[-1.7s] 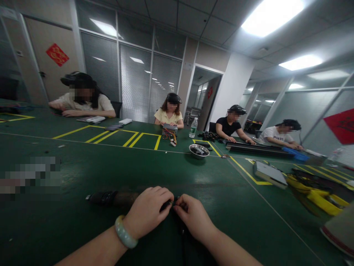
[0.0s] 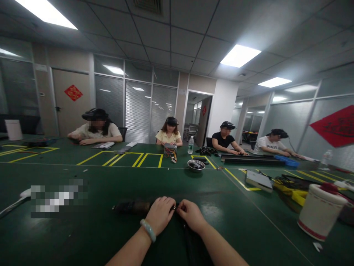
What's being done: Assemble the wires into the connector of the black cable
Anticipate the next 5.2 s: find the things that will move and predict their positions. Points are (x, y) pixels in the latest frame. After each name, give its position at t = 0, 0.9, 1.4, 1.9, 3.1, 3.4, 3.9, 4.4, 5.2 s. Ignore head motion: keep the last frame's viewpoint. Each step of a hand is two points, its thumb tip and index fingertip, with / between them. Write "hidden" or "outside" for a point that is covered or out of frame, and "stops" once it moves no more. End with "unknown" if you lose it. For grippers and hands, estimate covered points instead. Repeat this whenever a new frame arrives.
right hand: (180, 211)/(179, 211) (179, 210)/(179, 212) (179, 210)/(179, 213) (179, 210)/(179, 212) (179, 210)/(179, 213) (179, 210)/(179, 212) (179, 210)/(179, 212) (179, 209)/(179, 212) (179, 207)/(177, 202)

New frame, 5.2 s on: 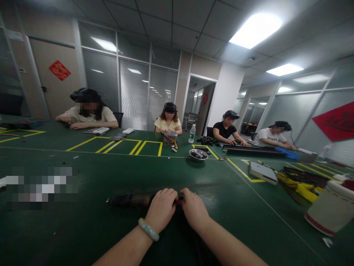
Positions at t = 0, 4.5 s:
black cylindrical electric screwdriver: (144, 200) (135, 202)
left hand: (173, 203)/(177, 203) (175, 191)/(178, 188)
right hand: (183, 201)/(180, 194) (165, 217)/(159, 200)

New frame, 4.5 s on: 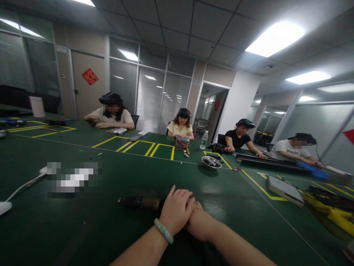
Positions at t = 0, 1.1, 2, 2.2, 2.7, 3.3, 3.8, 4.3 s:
black cylindrical electric screwdriver: (154, 204) (154, 203) (161, 207) stops
black cable with connector: hidden (207, 244) (217, 248) (217, 249) (215, 249) (216, 248) (215, 247) (213, 244)
left hand: (193, 198)/(195, 195) (188, 200)/(185, 204) (194, 217)/(195, 211) (194, 216)/(196, 211) (196, 214)/(197, 214) (195, 214)/(198, 215) (196, 214)/(198, 216) (196, 213)/(198, 212)
right hand: (181, 224)/(175, 205) (195, 220)/(196, 225) (202, 217)/(202, 218) (204, 218)/(205, 218) (201, 218)/(203, 217) (200, 220)/(202, 217) (203, 219)/(203, 221) (201, 214)/(201, 215)

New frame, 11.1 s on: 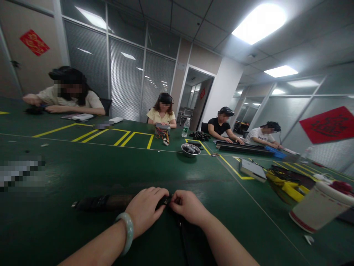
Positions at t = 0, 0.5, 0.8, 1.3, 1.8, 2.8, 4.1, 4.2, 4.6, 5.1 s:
left hand: (162, 205)/(168, 198) (163, 204)/(166, 195) (163, 206)/(167, 201) (163, 206)/(166, 202) (163, 205)/(166, 202) (163, 206)/(167, 196) (163, 205)/(166, 190) (163, 205)/(166, 199) (162, 204)/(166, 192) (162, 205)/(167, 194)

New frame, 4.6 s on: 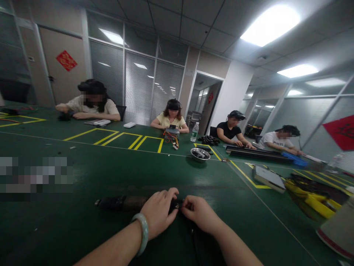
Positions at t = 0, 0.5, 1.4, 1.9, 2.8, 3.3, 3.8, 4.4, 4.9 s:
left hand: (175, 209)/(178, 196) (174, 210)/(179, 199) (174, 210)/(179, 203) (174, 210)/(179, 204) (175, 210)/(179, 202) (175, 209)/(179, 204) (174, 210)/(179, 203) (174, 209)/(178, 198) (174, 209)/(178, 200)

